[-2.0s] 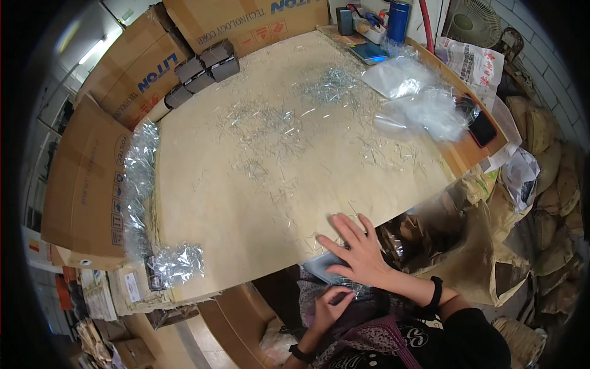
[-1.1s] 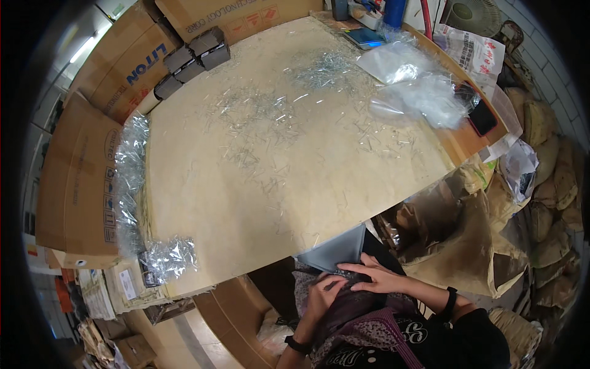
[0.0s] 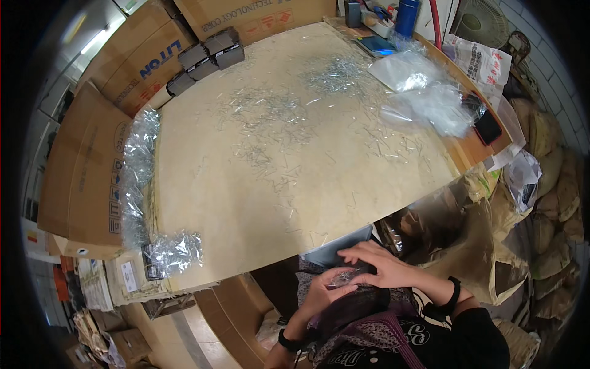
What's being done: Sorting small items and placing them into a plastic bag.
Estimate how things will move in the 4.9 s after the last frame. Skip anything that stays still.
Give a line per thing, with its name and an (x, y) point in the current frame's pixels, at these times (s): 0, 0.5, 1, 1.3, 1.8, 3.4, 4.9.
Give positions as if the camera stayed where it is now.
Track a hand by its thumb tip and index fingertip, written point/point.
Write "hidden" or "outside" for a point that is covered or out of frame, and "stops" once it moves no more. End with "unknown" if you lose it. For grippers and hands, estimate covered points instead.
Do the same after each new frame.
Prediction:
small clear plastic bag: (341, 280) (340, 217) (238, 218) (184, 248) (193, 241) stops
small clear plastic bag: hidden hidden hidden hidden (389, 137) (351, 289) (351, 295)
batch of loose metal pins: hidden (292, 119) (303, 124) (309, 168) (309, 168) (309, 168) (335, 242)
left hand: (354, 288)/(352, 272) (313, 259)/(302, 233) (236, 227)/(228, 224) (192, 250)/(178, 253) (271, 252)/(254, 239) (348, 284)/(346, 277) (353, 289)/(349, 286)
right hand: (354, 285)/(342, 271) (347, 204)/(347, 203) (290, 157)/(286, 131) (352, 150)/(347, 133) (398, 156)/(391, 147) (334, 211)/(342, 177) (325, 261)/(316, 240)

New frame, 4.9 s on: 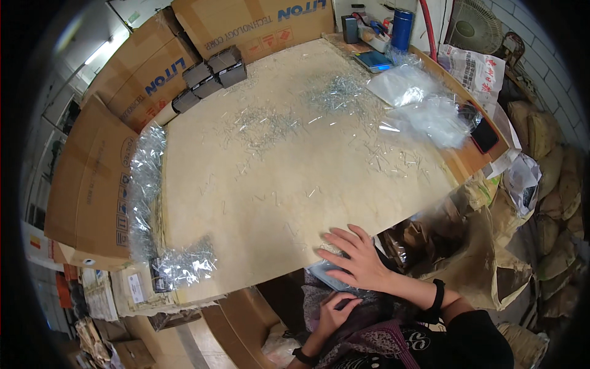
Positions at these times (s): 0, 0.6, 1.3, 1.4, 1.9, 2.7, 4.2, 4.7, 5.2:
small clear plastic bag: (356, 306) (360, 301) (359, 299) (360, 301) (363, 298) (360, 301) (217, 253) (211, 252) (211, 252)
batch of loose metal pins: (339, 256) (360, 284) (361, 287) (361, 287) (363, 288) hidden hidden hidden hidden
left hand: (357, 301)/(354, 297) (354, 295)/(353, 292) (354, 295)/(352, 291) (356, 295)/(353, 292) (358, 296)/(357, 293) (351, 302)/(352, 297) (230, 255)/(196, 252) (247, 262)/(222, 257) (329, 264)/(331, 259)
right hand: (329, 273)/(320, 253) (380, 266)/(375, 260) (338, 263)/(322, 258) (357, 275)/(343, 270) (370, 285)/(365, 277) (360, 296)/(353, 292) (404, 145)/(404, 136) (409, 147)/(408, 142) (410, 152)/(408, 147)

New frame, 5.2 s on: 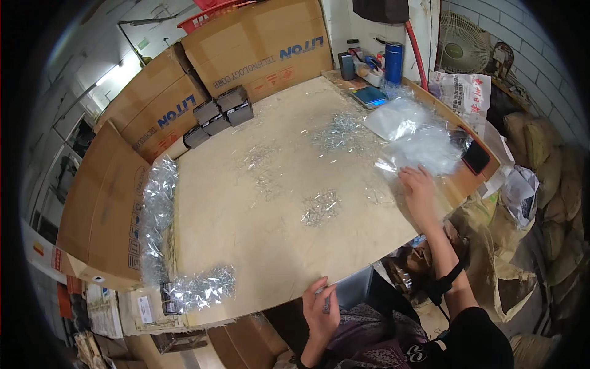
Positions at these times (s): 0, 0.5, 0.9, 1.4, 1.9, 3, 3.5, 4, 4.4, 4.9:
small clear plastic bag: (398, 168) (358, 296) (364, 314) (357, 324) (360, 327) (362, 326) (361, 326) (362, 325) (364, 326) (343, 316)
batch of loose metal pins: (321, 208) (321, 208) (321, 208) (321, 208) (317, 210) (365, 313) (363, 313) (362, 314) hidden hidden
left hand: (331, 291)/(333, 286) (346, 292)/(343, 280) (351, 314)/(350, 311) (349, 319)/(348, 317) (356, 318)/(353, 313) (356, 321)/(357, 319) (357, 320)/(355, 317) (357, 322)/(358, 320) (357, 323)/(359, 320) (349, 317)/(341, 295)
right hand: (404, 184)/(402, 179) (361, 284)/(359, 277) (365, 303)/(368, 305) (370, 301)/(375, 294) (324, 224)/(326, 198) (290, 256)/(282, 238) (347, 295)/(331, 291) (374, 318)/(365, 304) (369, 325)/(361, 313) (358, 314)/(341, 307)

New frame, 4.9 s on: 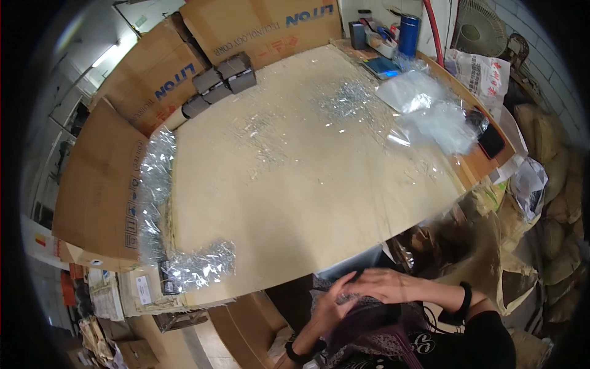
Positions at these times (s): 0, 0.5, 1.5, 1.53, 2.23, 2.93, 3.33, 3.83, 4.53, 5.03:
small clear plastic bag: (348, 296) (281, 236) (229, 256) (226, 254) (232, 254) stops
small clear plastic bag: hidden hidden (399, 142) (398, 142) (382, 188) (363, 301) (362, 303) (365, 303) (367, 308) (369, 307)
batch of loose metal pins: (264, 140) (262, 132) (324, 193) (324, 193) (324, 193) (324, 193) (324, 193) (325, 190) (353, 247) (371, 290)
left hand: (354, 297)/(346, 274) (283, 246)/(258, 224) (241, 256)/(211, 249) (235, 257)/(206, 252) (333, 266)/(328, 249) (355, 296)/(353, 287) (356, 298)/(351, 297) (362, 300)/(359, 295) (364, 306)/(361, 303) (365, 304)/(362, 301)
right hand: (364, 295)/(347, 287) (257, 172)/(251, 141) (392, 170)/(390, 156) (397, 168)/(395, 157) (384, 208)/(380, 203) (369, 296)/(365, 293) (374, 293)/(378, 287) (312, 215)/(315, 183) (341, 265)/(340, 229) (300, 224)/(293, 202)

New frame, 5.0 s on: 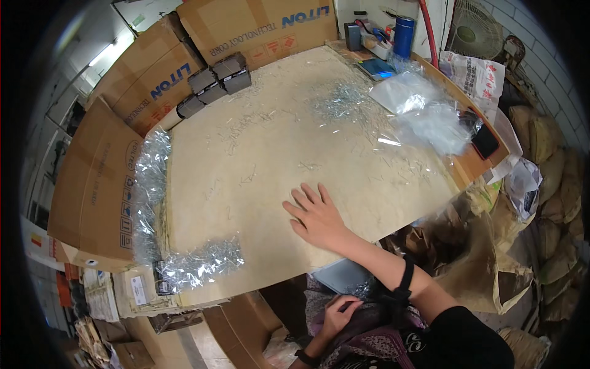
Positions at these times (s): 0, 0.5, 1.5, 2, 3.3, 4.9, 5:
small clear plastic bag: (363, 306) (363, 308) (364, 298) (358, 302) (250, 247) (227, 254) (227, 255)
tangled clump of metal pins: (342, 101) (342, 101) (342, 101) (342, 101) (331, 102) (316, 114) (317, 113)
left hand: (359, 304)/(357, 300) (360, 305)/(357, 302) (355, 301)/(355, 298) (359, 316)/(350, 289) (261, 250)/(248, 242) (232, 256)/(226, 255) (227, 256)/(220, 255)
right hand: (293, 223)/(287, 202) (377, 287)/(362, 286) (366, 290)/(365, 283) (370, 302)/(364, 296) (324, 121)/(321, 98) (315, 113)/(323, 106) (311, 99)/(321, 96)

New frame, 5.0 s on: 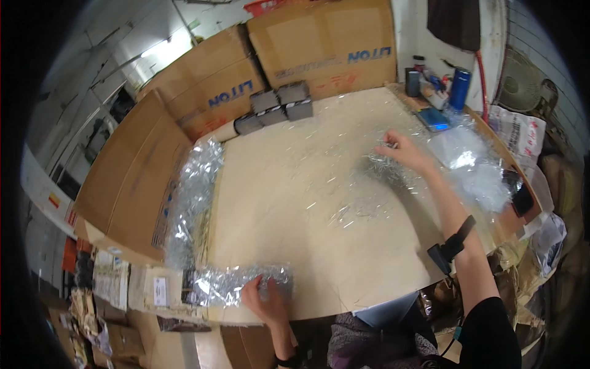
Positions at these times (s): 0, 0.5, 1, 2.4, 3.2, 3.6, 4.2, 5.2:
tangled clump of metal pins: (387, 161) (369, 170) (375, 162) (393, 147) (390, 150) (406, 146) (402, 149) (374, 184)
left hand: (271, 281)/(264, 278) (330, 254)/(327, 244) (341, 169)/(332, 158) (353, 145)/(350, 141) (354, 162)/(350, 158) (346, 158)/(344, 148) (357, 150)/(353, 148) (365, 231)/(364, 208)
right hand: (378, 144)/(386, 142) (376, 178)/(381, 160) (379, 151)/(376, 155) (392, 139)/(384, 143) (386, 161)/(388, 152) (394, 149)/(400, 137) (404, 141)/(397, 136) (379, 198)/(367, 180)

